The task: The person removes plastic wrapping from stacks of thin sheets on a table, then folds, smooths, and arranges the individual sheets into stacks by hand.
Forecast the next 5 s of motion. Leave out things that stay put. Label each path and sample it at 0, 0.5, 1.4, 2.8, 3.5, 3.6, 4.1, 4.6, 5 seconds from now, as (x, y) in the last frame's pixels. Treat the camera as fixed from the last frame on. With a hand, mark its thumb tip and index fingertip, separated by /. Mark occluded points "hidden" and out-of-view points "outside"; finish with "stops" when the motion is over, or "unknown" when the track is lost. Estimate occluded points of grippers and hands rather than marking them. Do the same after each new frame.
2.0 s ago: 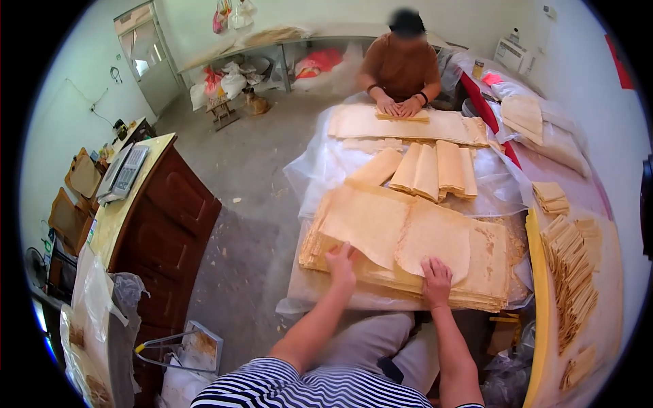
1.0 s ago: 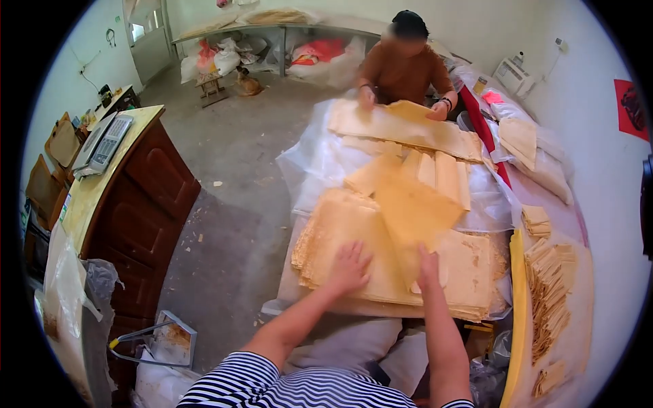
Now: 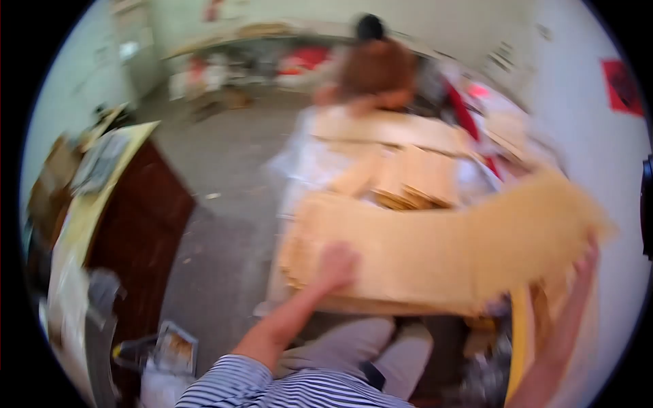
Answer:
creased tofu skin sheet: (474, 245) (389, 248) (382, 255) (379, 256) (377, 257) (378, 257) (379, 255) (389, 259) (385, 258)
left hand: (352, 272)/(354, 255) (359, 275)/(357, 255) (318, 262)/(322, 256) (320, 270)/(319, 259) (329, 288)/(325, 274) (329, 288)/(324, 276) (326, 281)/(321, 280) (328, 282)/(324, 277) (330, 281)/(331, 279)
right hand: (586, 232)/(578, 227) (506, 190)/(504, 185) (347, 296)/(355, 279) (362, 272)/(367, 264) (345, 294)/(351, 275) stops

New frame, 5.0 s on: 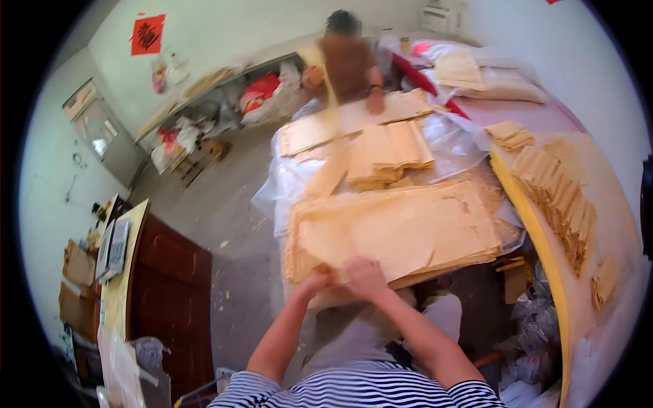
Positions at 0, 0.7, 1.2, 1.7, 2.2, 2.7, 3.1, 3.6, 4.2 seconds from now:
creased tofu skin sheet: (377, 237) (371, 239) (372, 238) (378, 218) (384, 220) (409, 216) (450, 218) (487, 206) (503, 113)
left hand: (334, 276)/(336, 274) (334, 269)/(336, 265) (335, 251)/(328, 240) (335, 250)/(323, 235) (365, 247)/(353, 227) (367, 246)/(348, 227) (367, 246)/(354, 227) stops
right hand: (350, 284)/(349, 265) (359, 264)/(361, 260) (353, 268)/(358, 261) (391, 237)/(388, 238) (388, 257)/(391, 250) (438, 219)/(436, 215) (547, 185)/(540, 183) (605, 138)/(600, 138) (499, 159)/(508, 168)

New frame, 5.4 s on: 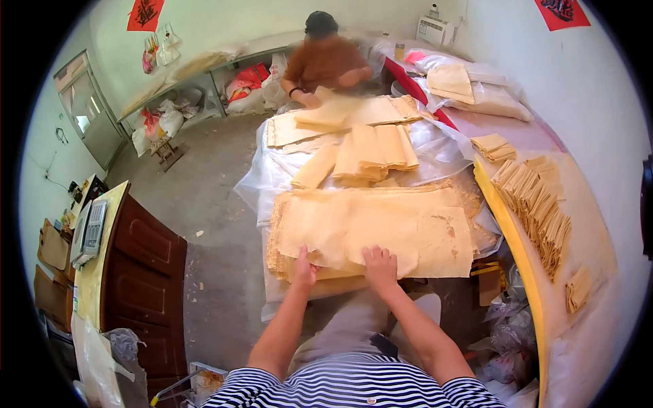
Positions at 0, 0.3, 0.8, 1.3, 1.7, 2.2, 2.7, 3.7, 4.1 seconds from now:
creased tofu skin sheet: (375, 233) (374, 231) (374, 232) (394, 233) (401, 234) (397, 235) (396, 234) (381, 232) (367, 228)
left hand: (304, 245)/(311, 242) (309, 242)/(313, 237) (331, 251)/(330, 251) (373, 262)/(381, 242) (386, 271)/(384, 247) (381, 267)/(378, 245) (367, 220)/(362, 204) (345, 256)/(349, 238) (345, 252)/(347, 238)
right hand: (370, 264)/(367, 251) (375, 268)/(369, 256) (367, 271)/(366, 254) (358, 275)/(362, 263) (380, 286)/(384, 275) (383, 245)/(389, 230) (381, 250)/(388, 230) (443, 243)/(436, 238) (361, 261)/(356, 245)

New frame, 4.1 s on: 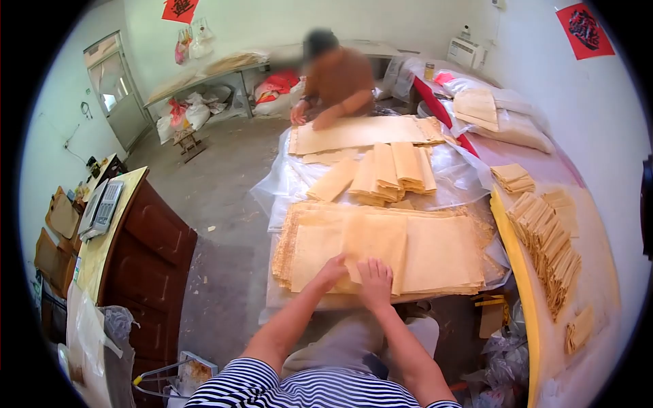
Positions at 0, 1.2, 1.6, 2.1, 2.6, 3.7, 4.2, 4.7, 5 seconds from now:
creased tofu skin sheet: (375, 248) (369, 252) (374, 256) (368, 251) (367, 253) (408, 214) (443, 179) stops
thin tofu skin sheet: hidden hidden hidden hidden hidden (387, 252) (387, 252) (371, 252) (383, 249)
left hand: (350, 269)/(355, 255) (353, 270)/(357, 254) (351, 269)/(351, 254) (372, 277)/(371, 256) (379, 268)/(379, 242) (357, 239)/(347, 224) (352, 246)/(347, 233) (297, 272)/(293, 266) (327, 262)/(328, 258)
right hand: (366, 279)/(363, 263) (385, 244)/(395, 227) (388, 287)/(398, 268) (388, 267)/(392, 267) (395, 269)/(401, 263) (434, 232)/(433, 236) (380, 276)/(385, 261) (338, 292)/(341, 273) (337, 283)/(343, 272)

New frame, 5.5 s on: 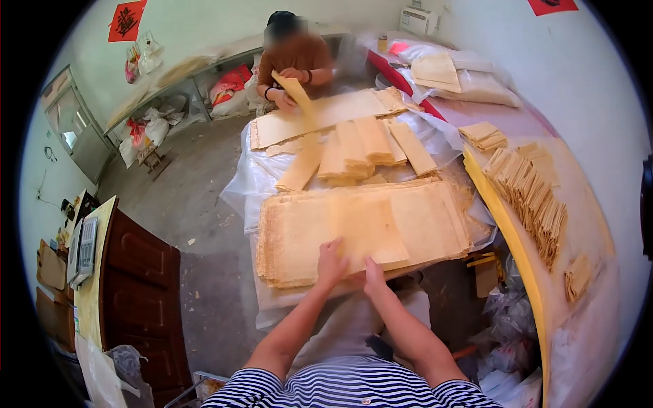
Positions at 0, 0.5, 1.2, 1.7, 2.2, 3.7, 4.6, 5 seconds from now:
thin tofu skin sheet: (369, 230) (374, 229) (354, 230) (338, 240) (350, 236) (398, 139) stops
thin tofu skin sheet: hidden hidden (393, 213) (393, 213) (393, 213) (393, 213) (298, 295) (278, 315)
left hand: (345, 258)/(341, 240) (329, 258)/(325, 237) (327, 242)/(323, 228) (324, 254)/(316, 242) (358, 239)/(358, 223) (328, 252)/(322, 240) (280, 255)/(271, 247) (285, 258)/(272, 246)
right hand: (367, 255)/(360, 257) (418, 251)/(407, 248) (356, 266)/(350, 249) (345, 284)/(344, 266) (377, 253)/(376, 249) (364, 255)/(364, 239) (360, 278)/(361, 258) (361, 276)/(361, 256)

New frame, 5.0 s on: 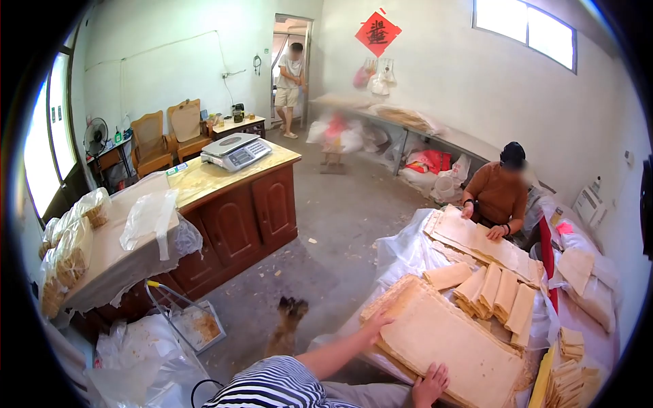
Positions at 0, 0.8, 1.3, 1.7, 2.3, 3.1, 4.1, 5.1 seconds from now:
thin tofu skin sheet: (449, 342) (470, 344) (470, 346) (464, 342) (491, 333) (502, 333) (507, 341) (527, 341)
left hand: (393, 321)/(392, 306) (407, 338)/(402, 334) (406, 341)/(400, 336) (407, 342)/(403, 337) (417, 340)/(418, 331) (422, 347)/(431, 332) (427, 333)/(430, 335) (460, 323)/(463, 326)

